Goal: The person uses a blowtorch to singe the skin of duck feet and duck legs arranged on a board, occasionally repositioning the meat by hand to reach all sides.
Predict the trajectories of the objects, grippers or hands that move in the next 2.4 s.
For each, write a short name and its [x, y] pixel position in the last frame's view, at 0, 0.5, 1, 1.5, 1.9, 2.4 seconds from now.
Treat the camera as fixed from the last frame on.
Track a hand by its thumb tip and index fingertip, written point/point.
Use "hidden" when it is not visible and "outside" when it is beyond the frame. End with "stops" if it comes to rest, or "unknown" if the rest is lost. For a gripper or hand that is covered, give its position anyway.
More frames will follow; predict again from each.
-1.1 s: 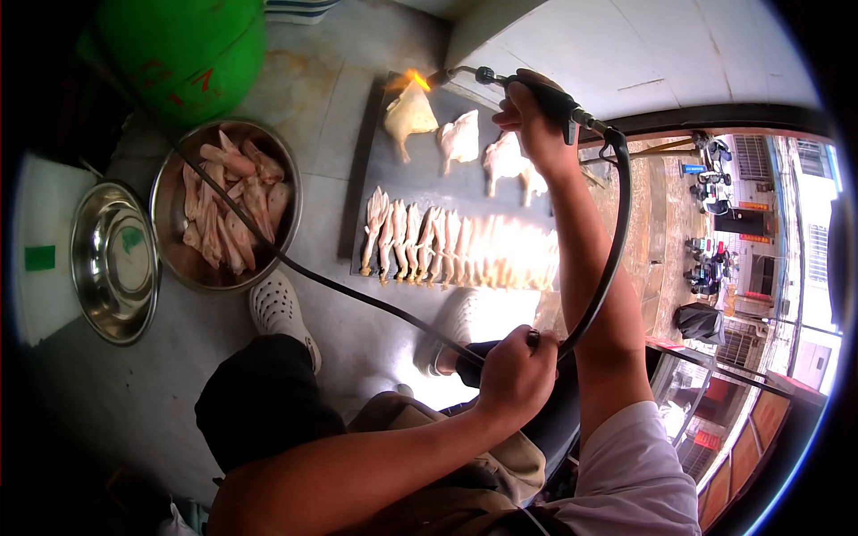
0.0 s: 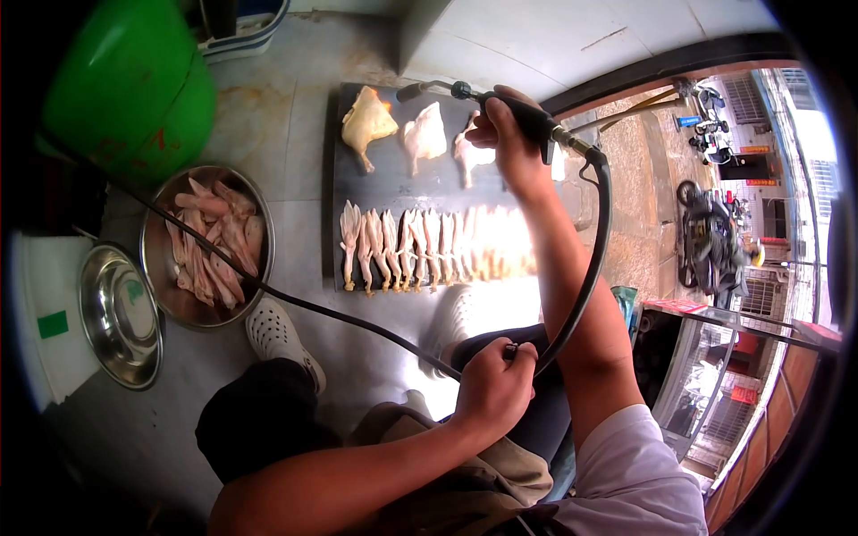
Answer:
black blowtorch with gas hose: [520, 115] [524, 122] [517, 132] [497, 106] [470, 93] [460, 107]
right hand: [493, 101]/[496, 90] [495, 111]/[498, 97] [486, 120]/[486, 111] [466, 94]/[471, 82] [443, 83]/[448, 69] [429, 100]/[430, 88]

